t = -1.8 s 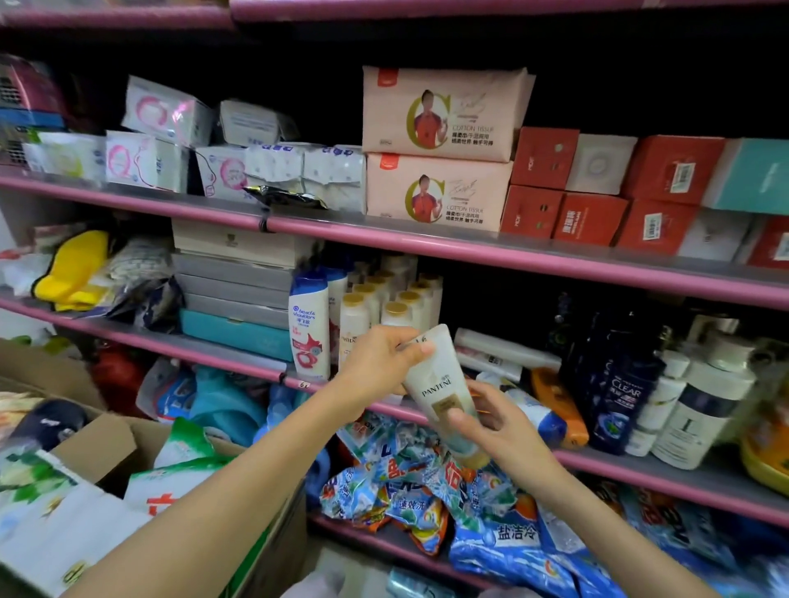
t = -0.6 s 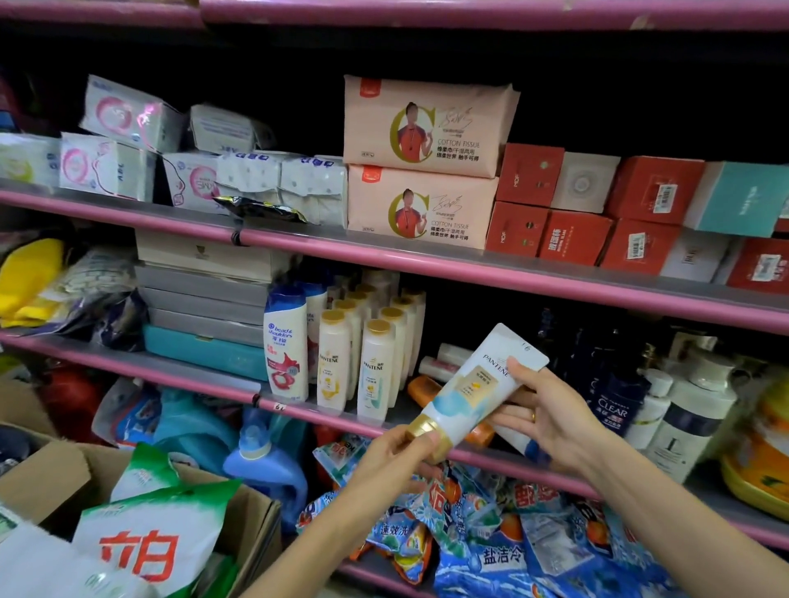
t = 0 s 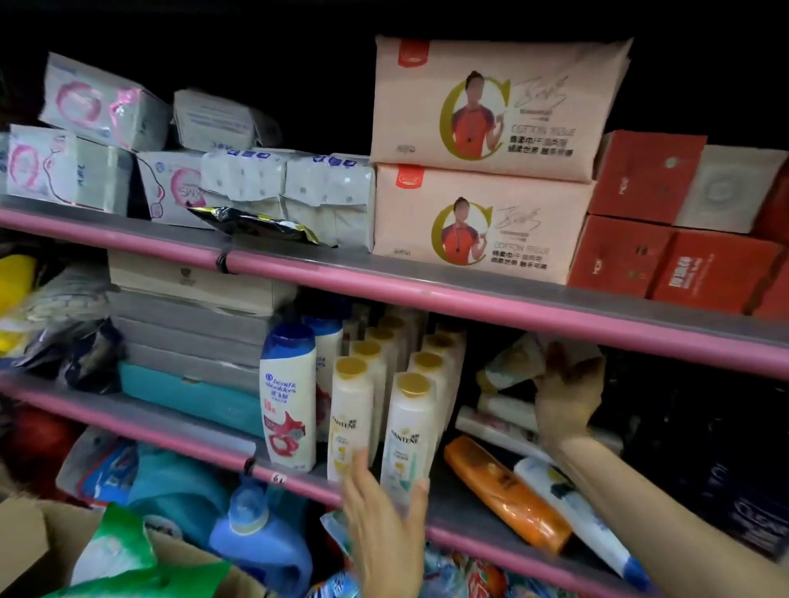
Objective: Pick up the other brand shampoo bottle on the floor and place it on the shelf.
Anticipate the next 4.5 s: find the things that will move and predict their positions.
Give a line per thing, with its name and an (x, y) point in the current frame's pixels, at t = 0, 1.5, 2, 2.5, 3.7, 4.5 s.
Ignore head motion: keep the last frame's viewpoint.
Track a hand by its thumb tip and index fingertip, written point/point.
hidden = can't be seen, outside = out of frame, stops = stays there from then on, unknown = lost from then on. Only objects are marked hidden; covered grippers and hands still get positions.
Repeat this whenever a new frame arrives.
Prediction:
white Pantene conditioner tube: (524, 360) (464, 323) stops
left hand: (425, 481)/(361, 443) (431, 516)/(391, 470) (432, 519)/(391, 472) (432, 517)/(391, 470) (428, 506)/(389, 469) (425, 496)/(385, 465)
right hand: (551, 346)/(570, 341) (469, 385)/(472, 362) (442, 392)/(442, 380) (449, 380)/(451, 372) (434, 399)/(441, 388) (414, 444)/(423, 415)

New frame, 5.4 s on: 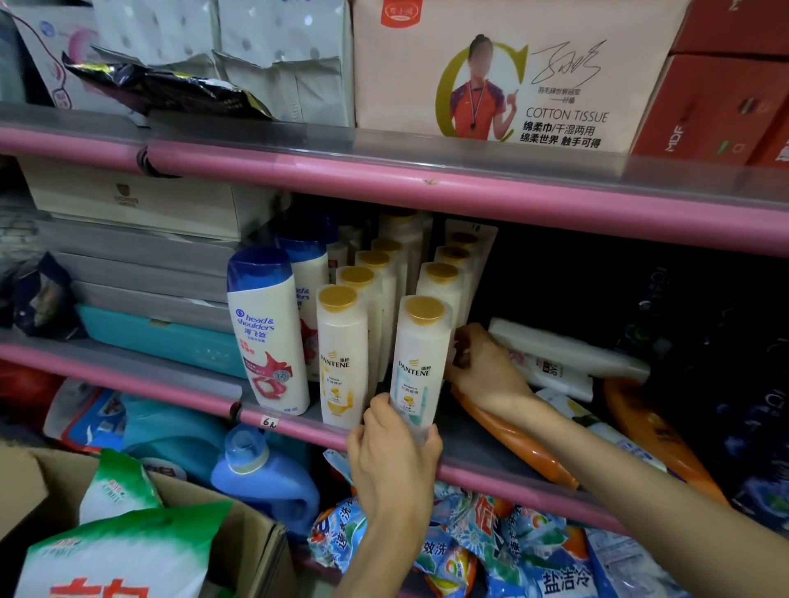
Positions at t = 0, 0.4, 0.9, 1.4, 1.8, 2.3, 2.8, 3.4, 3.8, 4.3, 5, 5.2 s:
Pantene bottle with teal label: (418, 365) (428, 345) (428, 342) (430, 347) (433, 346) (424, 363) (418, 363) stops
left hand: (432, 420)/(393, 400) (434, 401)/(401, 390) (430, 398)/(401, 388) (430, 410)/(398, 383) (442, 398)/(394, 363) (435, 402)/(400, 387) (431, 405)/(395, 384) stops
right hand: (434, 361)/(450, 338) (420, 378)/(434, 358) (418, 379)/(434, 360) (438, 381)/(446, 360) (484, 381)/(488, 353) (413, 384)/(424, 358) (441, 353)/(460, 321) (416, 384)/(424, 359) (442, 323)/(469, 290) (436, 343)/(434, 325) (454, 306)/(454, 300) (450, 313)/(449, 306)

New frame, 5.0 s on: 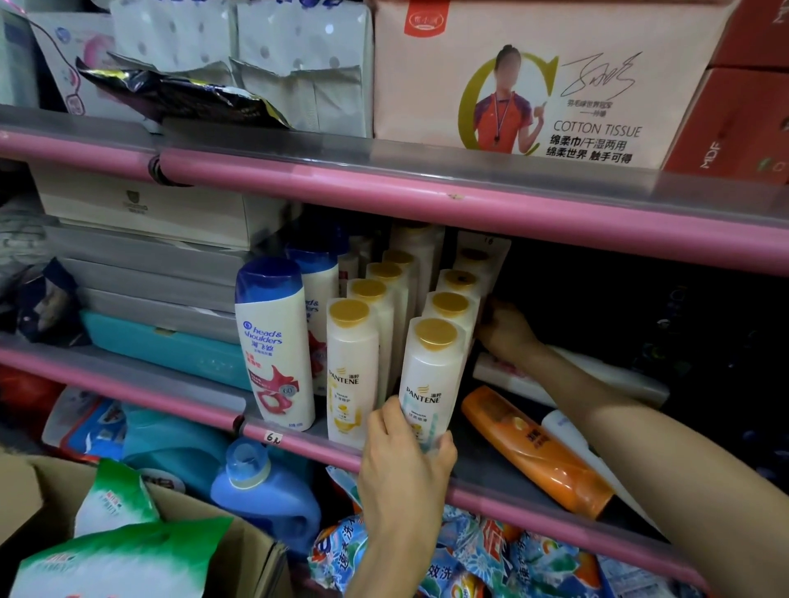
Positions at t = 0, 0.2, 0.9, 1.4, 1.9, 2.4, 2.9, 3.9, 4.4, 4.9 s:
Pantene bottle with teal label: (429, 382) (429, 382) (429, 380) (432, 382) (465, 416) stops
orange shampoo bottle: (536, 451) (536, 451) (536, 451) (536, 451) (515, 436) (552, 473) (526, 426) (525, 442) (539, 431) (539, 431)
small Head & Shoulders bottle with lemon label: (586, 456) (586, 456) (586, 456) (586, 456) (586, 456) (586, 456) (605, 470) (640, 496) (666, 495) (651, 470)
left hand: (447, 425)/(407, 396) (449, 425)/(408, 396) (453, 426)/(407, 392) (450, 428)/(407, 397) (481, 499)/(434, 442) (587, 508)/(540, 406) (525, 383)/(544, 330) (540, 377)/(549, 333) (668, 572)/(630, 452) (653, 421)/(656, 371)
right hand: (465, 320)/(464, 313) (461, 327)/(460, 320) (483, 312)/(486, 310) (482, 322)/(482, 317) (513, 467)/(511, 396) (515, 415)/(512, 422) (537, 416)/(513, 440) (542, 467)/(542, 409) (612, 459)/(610, 453) (640, 449)/(598, 454)

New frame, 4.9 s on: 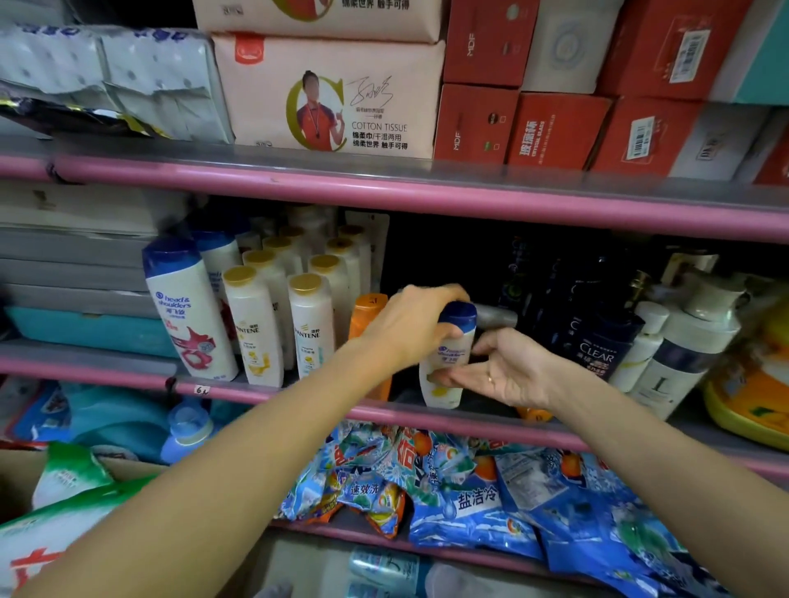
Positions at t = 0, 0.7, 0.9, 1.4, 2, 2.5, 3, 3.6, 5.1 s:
small Head & Shoulders bottle with lemon label: (448, 355) (431, 357) (432, 364) (432, 347) stops
orange shampoo bottle: (534, 407) (534, 407) (509, 361) (528, 337) (489, 329) (406, 300) (387, 308) (387, 309) (386, 296)
small white Clear bottle with pink label: hidden hidden hidden hidden hidden hidden hidden (420, 325) (509, 360)
left hand: (460, 328)/(466, 295) (443, 331)/(447, 297) (457, 328)/(468, 286) (515, 350)/(525, 306) (503, 287)/(513, 273) (430, 276)/(433, 256) (397, 285)/(400, 274) (394, 293)/(399, 282) (531, 326)/(528, 297)
right hand: (465, 352)/(443, 361) (473, 390)/(469, 348) (502, 402)/(514, 356) (524, 316)/(497, 336) (479, 347)/(488, 320) (427, 308)/(415, 306) (408, 318)/(397, 319) (452, 348)/(449, 335) (538, 325)/(514, 331)

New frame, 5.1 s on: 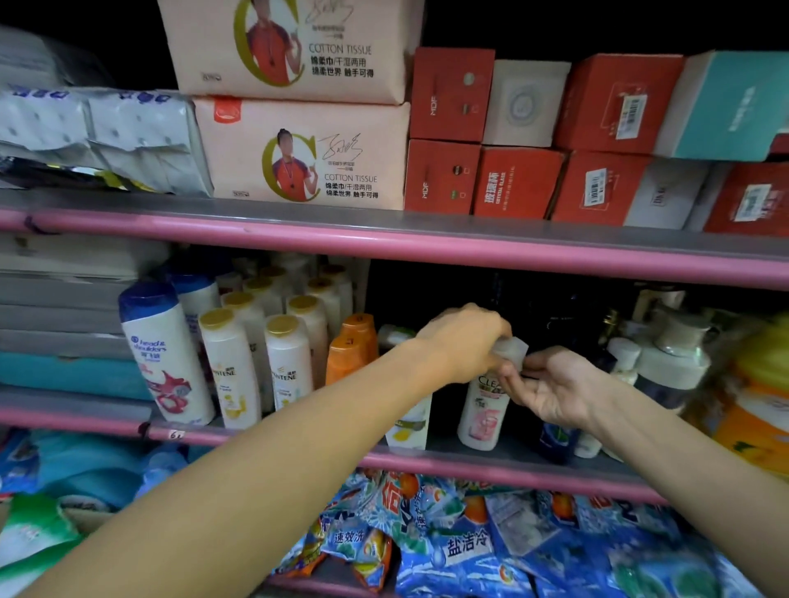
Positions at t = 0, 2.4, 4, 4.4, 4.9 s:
small white Clear bottle with pink label: (489, 397) (463, 402) stops
tall white Clear bottle: (397, 337) (443, 339) (455, 311) (472, 326) (465, 334)
left hand: (505, 365)/(502, 335) (425, 324)/(430, 299) (470, 361)/(469, 341) (464, 301)/(459, 268) (470, 292)/(481, 283)
right hand: (514, 362)/(491, 369) (462, 363)/(466, 341) (470, 356)/(461, 358) (449, 361)/(455, 346) (448, 404)/(453, 363)

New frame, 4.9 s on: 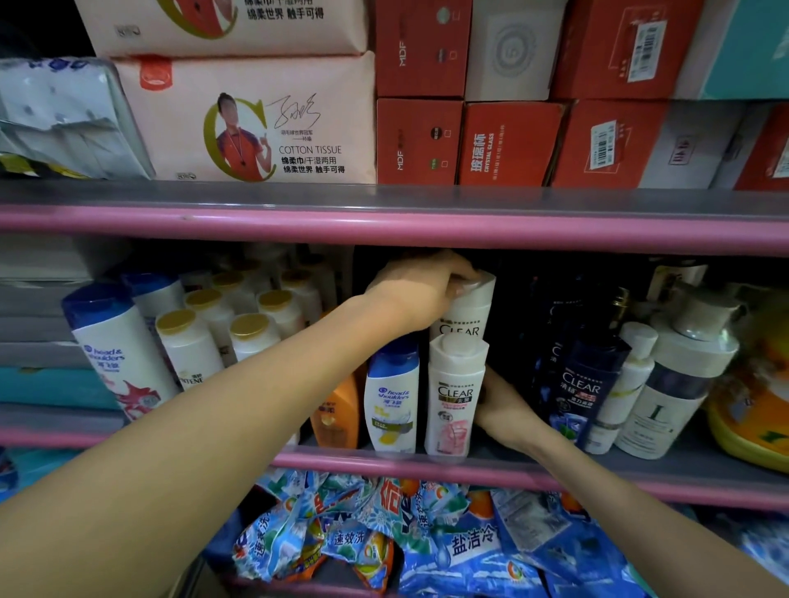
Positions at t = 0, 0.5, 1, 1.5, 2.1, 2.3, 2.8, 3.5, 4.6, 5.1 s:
orange shampoo bottle: hidden hidden outside outside outside outside outside (261, 593) hidden (305, 523)
green shampoo bottle: hidden hidden outside outside outside outside outside (386, 431) hidden hidden
left hand: (460, 278)/(474, 267) (459, 281)/(471, 269) (454, 313)/(469, 292) outside outside outside outside (283, 483)/(245, 490) unknown
right hand: (444, 402)/(448, 356) (446, 410)/(448, 360) (496, 423)/(495, 418) outside outside outside outside (417, 443)/(434, 369) unknown

